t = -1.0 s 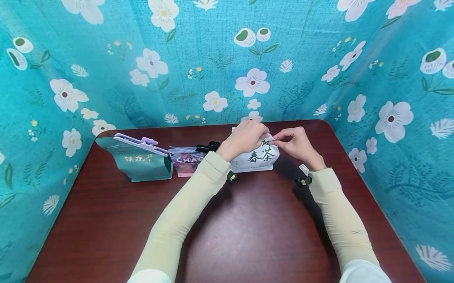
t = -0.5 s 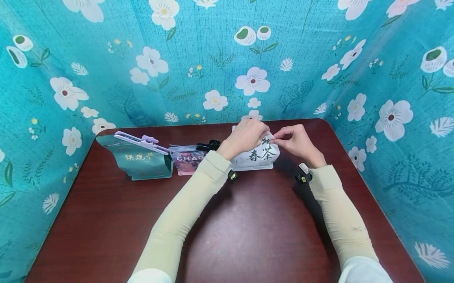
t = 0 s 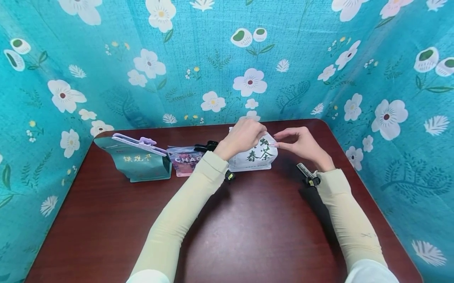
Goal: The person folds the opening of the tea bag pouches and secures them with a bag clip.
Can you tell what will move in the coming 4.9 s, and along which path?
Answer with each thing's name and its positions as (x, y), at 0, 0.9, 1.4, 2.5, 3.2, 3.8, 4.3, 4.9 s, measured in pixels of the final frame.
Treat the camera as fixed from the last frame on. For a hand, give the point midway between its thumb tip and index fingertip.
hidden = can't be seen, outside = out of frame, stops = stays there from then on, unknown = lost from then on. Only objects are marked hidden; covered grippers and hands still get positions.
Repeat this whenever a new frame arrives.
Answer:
white bag clip: (308, 175) (313, 181) (313, 181) (304, 173) (292, 151) (288, 149) (285, 147) (277, 144)
right hand: (279, 142) (316, 173) (320, 180) (310, 169) (303, 149) (298, 148) (295, 146) (289, 143)

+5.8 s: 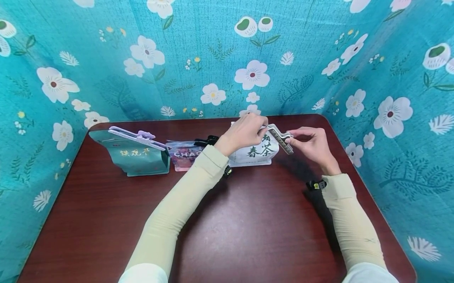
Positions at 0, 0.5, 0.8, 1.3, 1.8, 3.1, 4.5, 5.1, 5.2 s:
white bag clip: (281, 138) (277, 134) (276, 133) (273, 133) (273, 133) (267, 132) stops
left hand: (265, 130) (263, 129) (263, 128) (261, 127) (261, 128) (256, 126) stops
right hand: (291, 137) (287, 133) (287, 132) (284, 132) (283, 132) (276, 130) (274, 127) (271, 130) (271, 131)

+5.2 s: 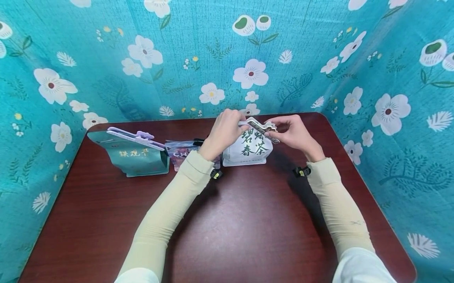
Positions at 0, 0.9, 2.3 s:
left hand: (253, 127) (244, 123) (244, 124)

